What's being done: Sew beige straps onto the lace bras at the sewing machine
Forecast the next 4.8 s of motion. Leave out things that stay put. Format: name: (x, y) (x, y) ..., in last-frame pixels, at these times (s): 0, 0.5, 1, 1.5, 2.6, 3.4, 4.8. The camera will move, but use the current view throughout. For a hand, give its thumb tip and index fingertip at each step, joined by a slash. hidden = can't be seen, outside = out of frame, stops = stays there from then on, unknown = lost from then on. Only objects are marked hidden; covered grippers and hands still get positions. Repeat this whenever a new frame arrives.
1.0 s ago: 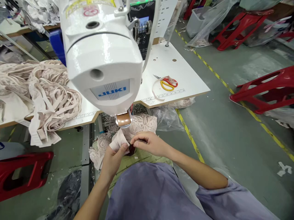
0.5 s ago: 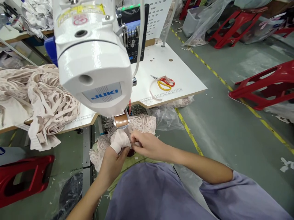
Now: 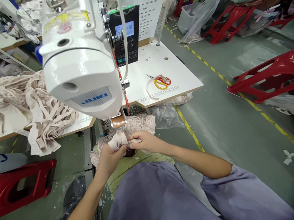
beige lace bra: (121, 139) (119, 139) (118, 139) (118, 130) (119, 128) (121, 129) (122, 130)
left hand: (127, 145)/(127, 147) (128, 141)/(127, 143) (86, 156)/(102, 131) (119, 140)/(119, 127) (124, 137)/(121, 123) (121, 135)/(119, 123) (121, 133)/(116, 121)
right hand: (130, 146)/(130, 146) (130, 142)/(130, 144) (124, 136)/(121, 135) (122, 123)/(127, 122) (126, 121)/(121, 121) (118, 109)/(117, 104) unknown

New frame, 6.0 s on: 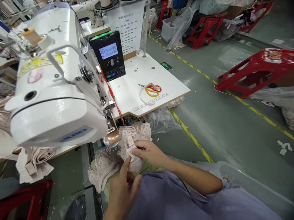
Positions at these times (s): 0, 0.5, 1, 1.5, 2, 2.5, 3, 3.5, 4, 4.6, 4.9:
beige lace bra: (130, 153) (124, 150) (117, 155) (122, 155) (125, 153) (124, 154) (117, 159) (117, 161) (114, 164) (110, 166) (110, 167)
red and yellow scissors: (151, 89) (151, 89) (151, 89) (151, 89) (151, 89) (147, 89) (160, 120) (136, 163) (140, 165) (127, 171) (127, 172)
short beige strap piece: (141, 96) (141, 96) (141, 96) (141, 96) (136, 90) (120, 90) stops
left hand: (136, 174)/(129, 158) (126, 152)/(129, 163) (119, 156)/(124, 163) (121, 153)/(120, 163) (121, 155)/(124, 162) (122, 155)/(124, 163) (114, 157)/(118, 164) (116, 158)/(121, 165) (110, 160)/(115, 167) (111, 163)/(115, 170) (111, 163)/(114, 171)
right hand: (131, 150)/(139, 156) (130, 153)/(132, 156) (122, 157)/(121, 151) (128, 149)/(126, 149) (134, 92)/(135, 94) (148, 91)/(149, 88) (159, 121)/(159, 117) (143, 167)/(136, 158) (148, 171)/(139, 160) (135, 173)/(128, 162) (137, 171)/(130, 163)

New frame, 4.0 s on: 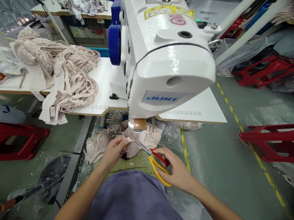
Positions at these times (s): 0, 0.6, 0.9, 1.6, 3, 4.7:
beige lace bra: (130, 144) (124, 144) (124, 145) (126, 143) (135, 131) (138, 129)
red and yellow scissors: (154, 158) (143, 155) (145, 156) (171, 116) (182, 90) (182, 90)
left hand: (128, 139)/(128, 147) (127, 142)/(127, 149) (126, 142)/(125, 150) (126, 139)/(128, 145) (141, 145)/(138, 128) (135, 137)/(133, 123)
right hand: (157, 167)/(152, 153) (144, 162)/(140, 150) (146, 161)/(141, 151) (174, 122)/(173, 115) (146, 119)/(146, 115) (143, 106)/(142, 104)

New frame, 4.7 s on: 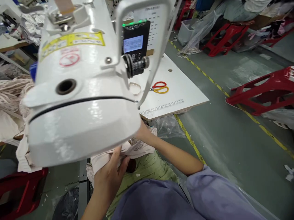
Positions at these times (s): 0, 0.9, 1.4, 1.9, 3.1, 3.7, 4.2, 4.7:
beige lace bra: (125, 150) (126, 147) (125, 146) (139, 157) (132, 166) (132, 166) (134, 163) (127, 165)
red and yellow scissors: (158, 88) (158, 88) (158, 88) (158, 88) (158, 88) (158, 88) (158, 88) (159, 94)
left hand: (126, 158)/(120, 143) (127, 159)/(122, 142) (129, 159)/(110, 141) (157, 192)/(142, 164) (137, 179)/(142, 188) (138, 179)/(143, 189) (135, 170)/(139, 180) (125, 166)/(126, 168)
right hand: (122, 122)/(120, 120) (132, 140)/(135, 137) (133, 144)/(135, 137) (150, 153)/(149, 159) (151, 182)/(150, 184) (152, 185)/(151, 185) (146, 165)/(144, 162) (162, 95)/(160, 92)

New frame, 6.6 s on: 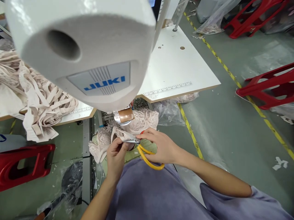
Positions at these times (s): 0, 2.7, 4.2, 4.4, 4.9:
beige lace bra: (124, 134) (120, 135) (120, 135) (121, 133) (123, 140)
red and yellow scissors: (144, 150) (164, 83) stops
thread snips on a red cord: hidden (172, 126) (125, 139) (124, 138) (144, 127)
left hand: (127, 142)/(128, 140) (110, 137)/(111, 137) (118, 140)/(119, 139) (119, 141)/(121, 139) (117, 139)/(118, 139)
right hand: (144, 154)/(135, 138) (173, 120)/(169, 125) (123, 141)/(124, 140) (124, 140)/(127, 142) (139, 135)/(143, 136)

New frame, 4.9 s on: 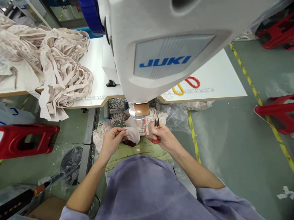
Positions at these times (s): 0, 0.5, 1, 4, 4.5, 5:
beige lace bra: (131, 133) (133, 130) (133, 131) (137, 119) (136, 120) (137, 117)
thread snips on a red cord: (157, 123) (137, 135) (145, 133) hidden hidden hidden
left hand: (126, 131)/(126, 132) (131, 132)/(131, 133) (131, 136)/(132, 135) (139, 127)/(135, 110) (137, 126)/(134, 110) (133, 124)/(131, 110)
right hand: (151, 131)/(154, 132) (133, 140)/(133, 133) (140, 137)/(143, 141) unknown

